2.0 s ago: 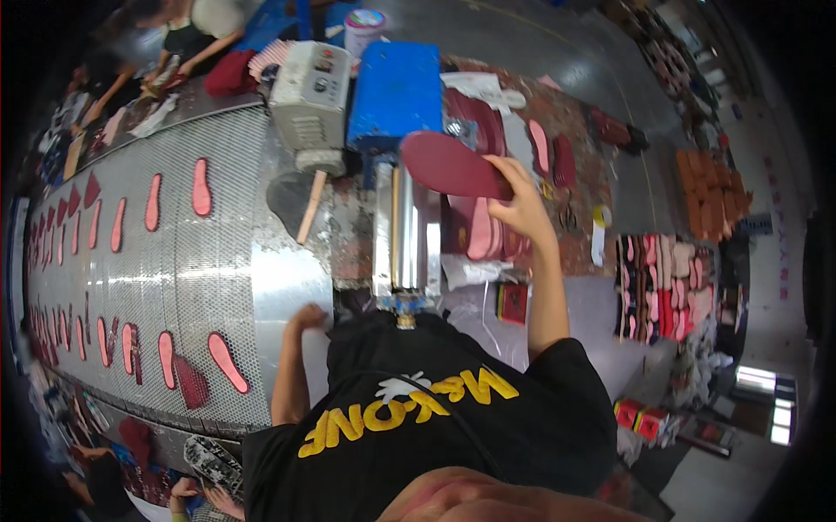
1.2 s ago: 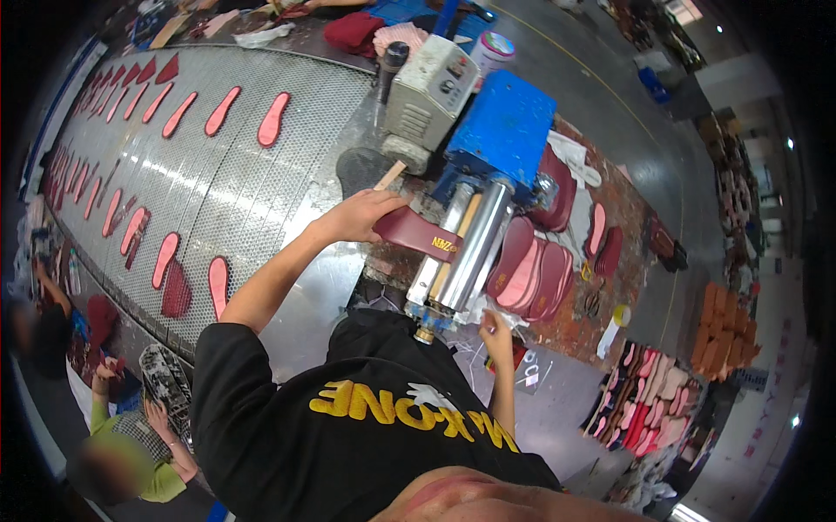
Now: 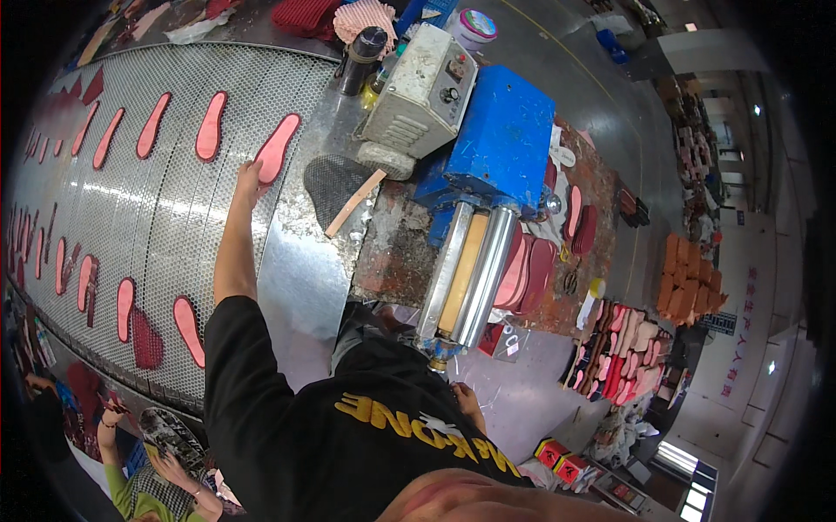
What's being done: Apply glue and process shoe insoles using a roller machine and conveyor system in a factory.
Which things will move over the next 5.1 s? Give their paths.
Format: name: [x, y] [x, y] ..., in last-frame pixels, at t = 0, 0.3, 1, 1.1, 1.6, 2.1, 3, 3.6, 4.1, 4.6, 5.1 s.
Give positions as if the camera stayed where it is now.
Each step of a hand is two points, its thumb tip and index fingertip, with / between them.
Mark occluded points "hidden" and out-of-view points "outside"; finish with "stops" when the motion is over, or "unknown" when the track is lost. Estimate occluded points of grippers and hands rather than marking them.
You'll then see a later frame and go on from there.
maroon insole with pink underside: [500, 253] [500, 253] [525, 266] [523, 288] [470, 293] [321, 286] [221, 339] stops
left hand: [260, 159]/[254, 160] [249, 182]/[249, 182] [348, 285]/[346, 277] [371, 279]/[372, 261] [424, 294]/[446, 250] [327, 300]/[320, 268] [284, 326]/[290, 325] [320, 298]/[318, 309] [319, 330]/[320, 334] [358, 364]/[359, 366] [371, 368]/[369, 368]
right hand: [453, 383]/[450, 386] [494, 332]/[501, 327] [508, 289]/[532, 278] [519, 310]/[541, 290] [514, 298]/[513, 284] [444, 326]/[443, 325] [444, 329]/[442, 327] [449, 334]/[446, 335] [545, 219]/[550, 211] [530, 190]/[545, 188] [528, 193]/[537, 192]

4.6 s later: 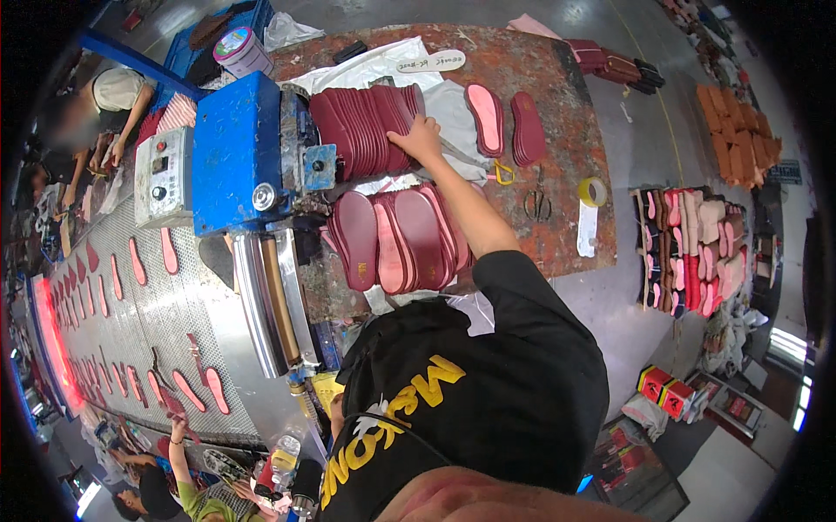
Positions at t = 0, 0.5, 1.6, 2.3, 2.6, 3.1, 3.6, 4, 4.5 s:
stack of maroon insoles: [397, 128] [397, 128] [397, 128] [397, 128] [397, 123] [415, 105] [352, 337] [364, 340] [371, 330]
left hand: [326, 378]/[329, 380] [330, 382]/[332, 381] [341, 389]/[343, 388] [342, 391]/[343, 388] [343, 393]/[343, 390] [253, 423]/[262, 419] [322, 329]/[300, 280] [359, 319]/[337, 289] [355, 301]/[331, 289]
right hand: [389, 137]/[420, 118] [384, 144]/[405, 132] [359, 166]/[388, 117] [362, 157]/[375, 113] [357, 151]/[369, 106] [415, 124]/[437, 90] [391, 338]/[346, 296] [375, 311]/[350, 303] [389, 310]/[365, 307]

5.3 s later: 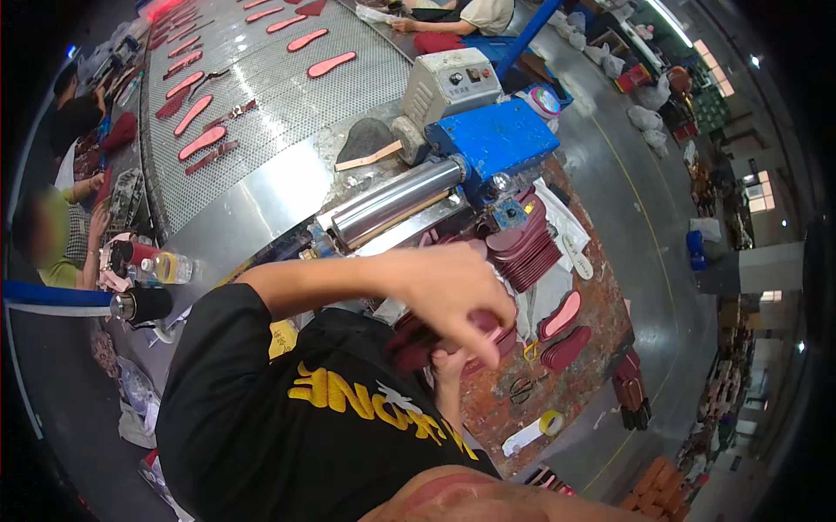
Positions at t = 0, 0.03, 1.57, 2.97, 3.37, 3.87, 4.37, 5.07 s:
stack of maroon insoles: [421, 339] [413, 349] [463, 250] [495, 112] stops
maroon insole with pink underside: hidden hidden hidden hidden [502, 86] [371, 187] [416, 291] [338, 174]
left hand: [484, 352]/[493, 320] [480, 379]/[498, 338] [442, 244]/[441, 236] [496, 97]/[488, 83] [494, 87]/[488, 78] [371, 176]/[389, 194] [343, 190]/[380, 179] [305, 170]/[334, 156]
right hand: [453, 329]/[456, 291] [457, 321]/[462, 283] outside/[634, 501] unknown

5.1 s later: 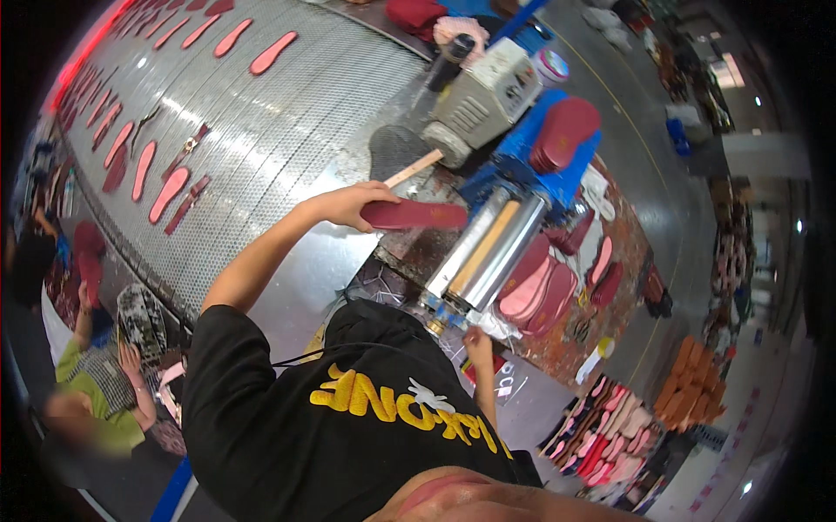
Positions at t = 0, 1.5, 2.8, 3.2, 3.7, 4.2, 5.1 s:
maroon insole with pink underside: [414, 215] [301, 59] stops
maroon insole with pink underside: hidden hidden [516, 280] [444, 225] [274, 223] [206, 189] [206, 189]
left hand: [381, 225]/[408, 201] [316, 181]/[317, 187] [457, 272]/[497, 239] [406, 230]/[428, 197] [283, 222]/[290, 213] [253, 228]/[259, 226] [381, 248]/[385, 246]
right hand: [474, 341]/[475, 334] [509, 347]/[515, 348] [511, 313]/[539, 286] [460, 346]/[462, 337] [459, 350]/[454, 344] [502, 362]/[508, 364] [615, 191]/[619, 183]

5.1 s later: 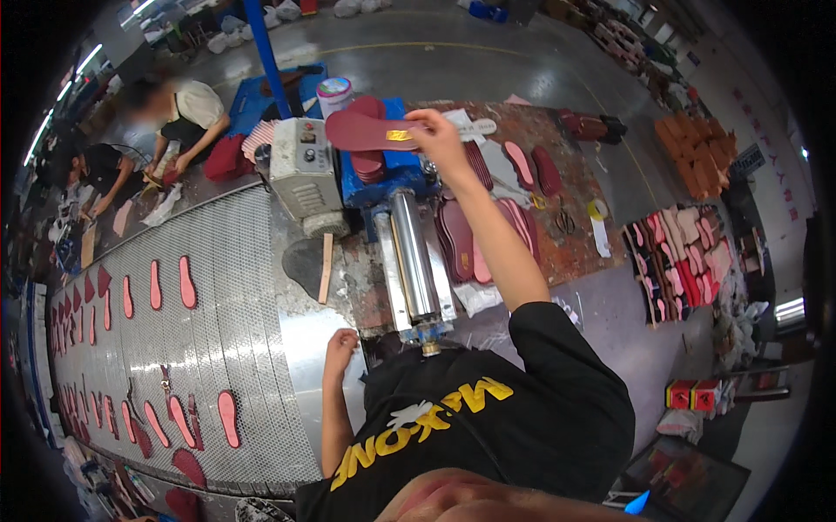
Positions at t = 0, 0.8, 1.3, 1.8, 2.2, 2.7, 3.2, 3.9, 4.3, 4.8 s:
maroon insole with pink underside: [375, 132] [400, 274] [327, 329] [294, 372] [211, 281] stops
maroon insole with pink underside: [457, 239] [457, 239] [457, 239] [457, 239] [457, 239] [457, 239] [461, 234] [420, 268] [357, 289] [289, 393]
left hand: [354, 336]/[356, 332] [375, 302]/[376, 257] [328, 344]/[327, 330] [274, 377]/[292, 365] [213, 337]/[232, 330] [315, 351]/[321, 350] [347, 326]/[349, 327] [391, 302]/[387, 256] [352, 315]/[342, 280] [300, 390]/[298, 385]
right hand: [418, 132]/[416, 122] [492, 241]/[488, 233] [410, 472]/[354, 483] [273, 374]/[230, 350] [381, 316]/[370, 304] [493, 263]/[500, 257] [458, 263]/[481, 249] [473, 281]/[469, 247] [484, 318]/[480, 314] [484, 333]/[479, 333]

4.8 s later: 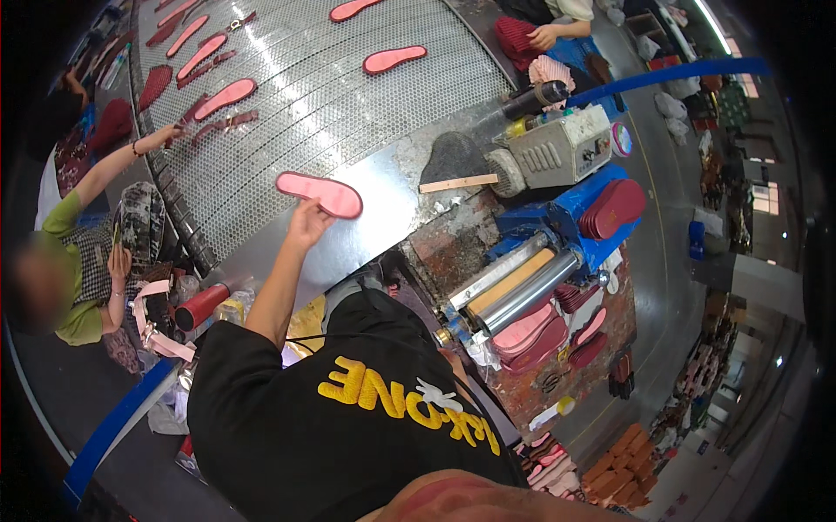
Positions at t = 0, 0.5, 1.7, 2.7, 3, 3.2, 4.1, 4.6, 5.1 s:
maroon insole with pink underside: [319, 193] [253, 130] stops
maroon insole with pink underside: hidden hidden [611, 247] [550, 339] [518, 302] [513, 273] [321, 152] [401, 100] [403, 89]
left hand: [319, 199]/[322, 193] [265, 180]/[271, 180] [386, 245]/[379, 248] [465, 266]/[470, 253] [475, 282]/[518, 260] [472, 263]/[513, 241] [290, 144]/[303, 153] [367, 91]/[380, 95] [367, 91]/[369, 94]
right hand: [438, 356]/[436, 350] [448, 352]/[447, 354] [631, 287]/[636, 275] [571, 370]/[576, 369] [546, 337]/[549, 332] [527, 339]/[519, 332] [436, 360]/[431, 360] [424, 378]/[420, 377] [425, 370]/[418, 373]

